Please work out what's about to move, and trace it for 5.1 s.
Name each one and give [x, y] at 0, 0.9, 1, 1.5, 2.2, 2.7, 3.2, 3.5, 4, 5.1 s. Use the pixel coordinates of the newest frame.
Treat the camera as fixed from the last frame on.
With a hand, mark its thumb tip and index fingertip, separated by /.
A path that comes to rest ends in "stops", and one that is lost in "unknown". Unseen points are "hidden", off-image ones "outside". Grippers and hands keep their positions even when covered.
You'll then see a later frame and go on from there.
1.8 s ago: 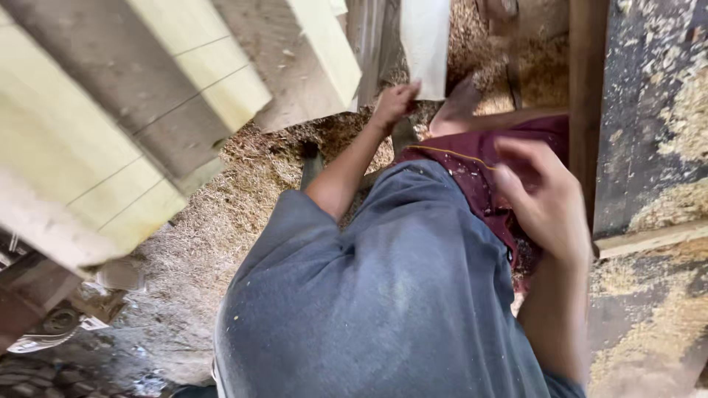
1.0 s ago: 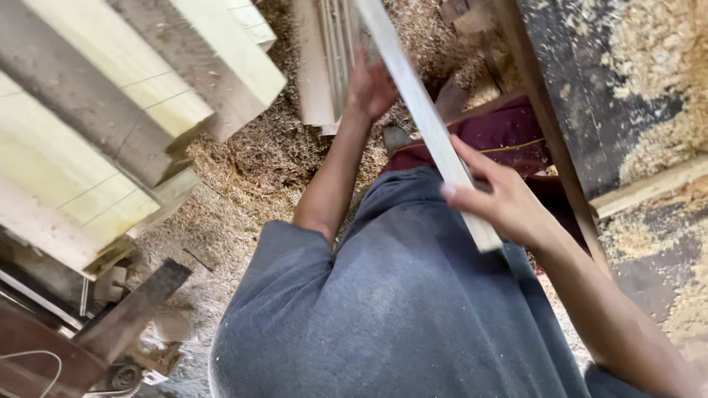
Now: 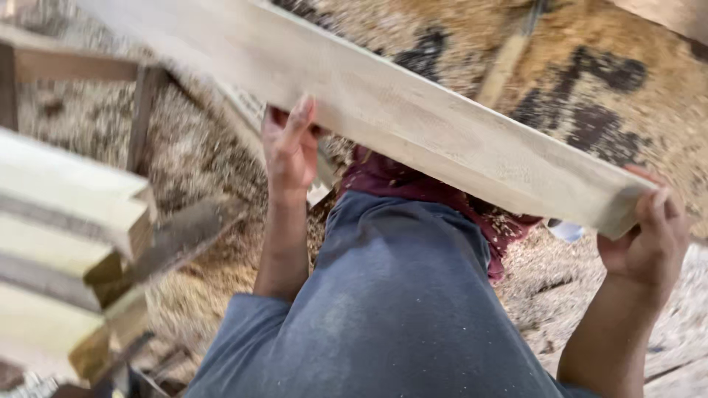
pale wooden plank: [371, 102] [597, 179] [583, 172] [535, 141] [550, 107] [559, 98] [571, 95] [586, 95] [584, 131] [570, 104]
left hand: [305, 110]/[292, 76] [401, 105]/[394, 70] [396, 98]/[394, 70] [409, 82]/[413, 64] [434, 39]/[434, 43] [439, 22]/[442, 38] [446, 16]/[447, 34] [449, 10]/[448, 29] [465, 34]/[460, 56] [448, 33]/[444, 52]
right hand: [659, 196]/[633, 180] [673, 187]/outside [602, 194]/[670, 151] [504, 201]/[580, 139] [514, 186]/[589, 117] [518, 181]/[587, 116] [522, 172]/[592, 108] [524, 169]/[605, 105] [515, 187]/[596, 115] [527, 183]/[597, 118]

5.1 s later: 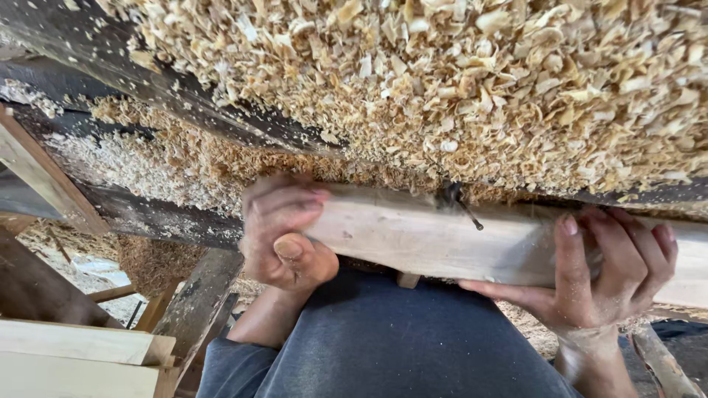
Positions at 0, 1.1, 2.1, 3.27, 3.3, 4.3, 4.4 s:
pale wooden plank: [503, 245] [493, 262] [493, 233] [499, 278] [493, 263] [506, 244] [507, 251]
left hand: [284, 248]/[310, 209] [288, 253]/[305, 214] [275, 257]/[304, 210] [309, 268]/[322, 234] [310, 273]/[323, 237] [312, 240]/[328, 207] [318, 251]/[333, 216]
right hand: [475, 287]/[559, 217] [467, 294]/[555, 222] [482, 287]/[557, 221] [475, 294]/[557, 237] [473, 298]/[554, 242] [481, 285]/[568, 212] [479, 291]/[566, 224]

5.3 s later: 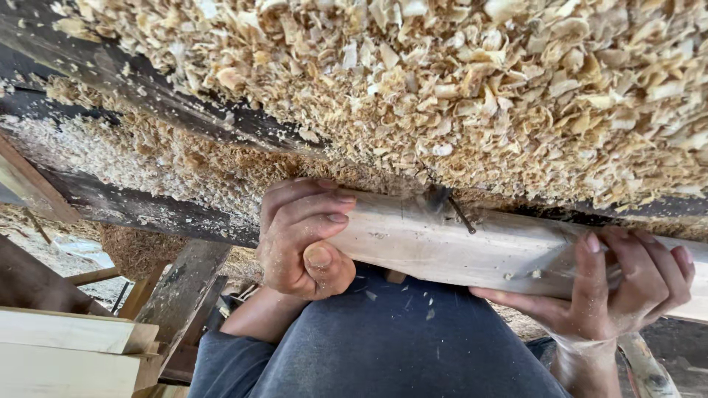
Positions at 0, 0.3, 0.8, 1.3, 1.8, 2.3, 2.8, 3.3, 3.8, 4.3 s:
pale wooden plank: [520, 254] [524, 261] [513, 294] [513, 269] [516, 301] [501, 290] [504, 270] [502, 345] [497, 298] [498, 306]
left hand: [321, 257]/[334, 219] [323, 249]/[339, 211] [327, 278]/[336, 249] [331, 267]/[340, 232] [336, 275]/[347, 247] [334, 285]/[340, 256] [330, 261]/[339, 238] [387, 323]/[360, 269] [360, 279]/[341, 245] [365, 258]/[343, 232]
right hand: [483, 298]/[579, 233] [488, 295]/[587, 237] [491, 307]/[583, 262] [484, 301]/[580, 251] [486, 299]/[594, 257] [498, 299]/[593, 252] [491, 296]/[584, 247] [456, 310]/[548, 266] [457, 300]/[545, 270] [455, 292]/[544, 252]

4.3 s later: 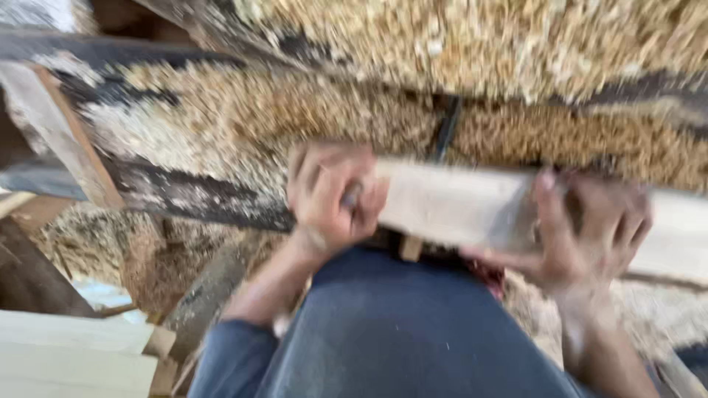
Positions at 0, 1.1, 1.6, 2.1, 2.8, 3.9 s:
pale wooden plank: [514, 212] [522, 215] [512, 182] [509, 221] [507, 212] [506, 230]
left hand: [392, 162]/[371, 144] [378, 184]/[363, 164] [381, 179]/[363, 167] [361, 183]/[347, 165] [415, 215]/[382, 164] [388, 257]/[372, 197]
right hand: [475, 239]/[551, 167] [480, 255]/[558, 192] [474, 258]/[547, 186] [458, 260]/[531, 193] [504, 253]/[569, 188] [486, 267]/[542, 193]

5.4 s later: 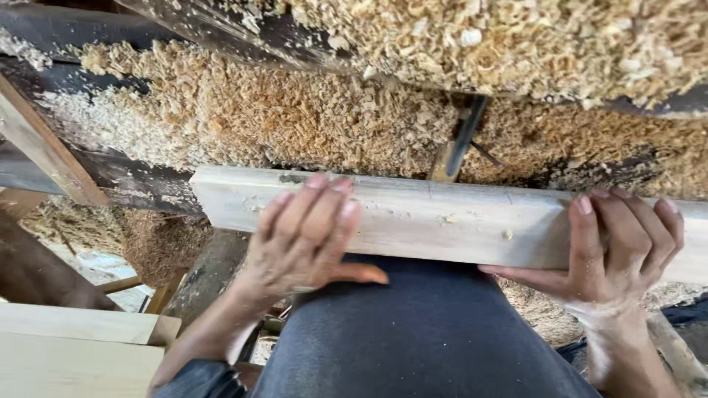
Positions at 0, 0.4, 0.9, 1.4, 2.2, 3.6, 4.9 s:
pale wooden plank: [454, 223] [439, 211] [433, 209] [433, 200] [453, 236] [436, 223] [434, 219]
left hand: [377, 281]/[343, 202] [398, 245]/[368, 170] [393, 238]/[368, 162] [398, 239]/[372, 159] [422, 273]/[375, 173] [415, 254]/[375, 167] [406, 250]/[376, 171]
right hand: [495, 271]/[577, 205] [474, 259]/[559, 184] [494, 255]/[577, 181] [500, 254]/[588, 181] [495, 269]/[592, 201] [506, 271]/[601, 193] [517, 261]/[605, 188]

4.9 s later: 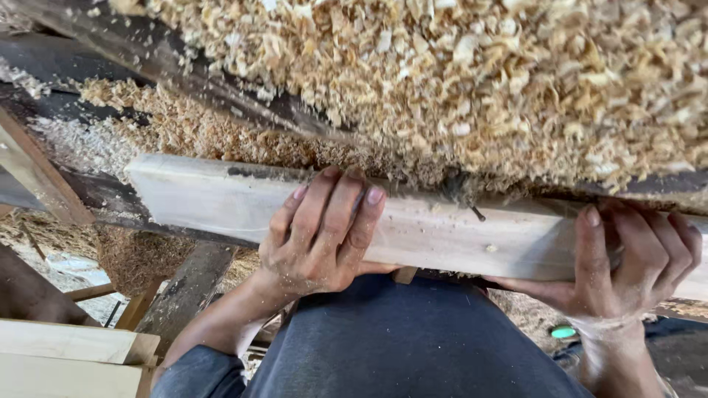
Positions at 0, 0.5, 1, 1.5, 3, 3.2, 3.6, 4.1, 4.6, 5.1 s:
pale wooden plank: [426, 232] [427, 243] [429, 228] [416, 234] [433, 257] [435, 235] [435, 227] [433, 235] stops
left hand: [399, 262]/[372, 186] [394, 271]/[367, 200] [401, 257]/[379, 189] [404, 274]/[376, 194] [428, 291]/[393, 200] [416, 282]/[389, 207] [403, 263]/[390, 199] [405, 268]/[391, 198] [409, 277]/[386, 207] [401, 270]/[391, 210]
right hand: [502, 273]/[586, 209] [494, 278]/[572, 226] [501, 266]/[585, 207] [493, 284]/[579, 218] [503, 284]/[594, 231] [509, 284]/[591, 231] [515, 272]/[603, 213] [507, 278]/[604, 214] [518, 262]/[592, 213] [523, 278]/[605, 213]

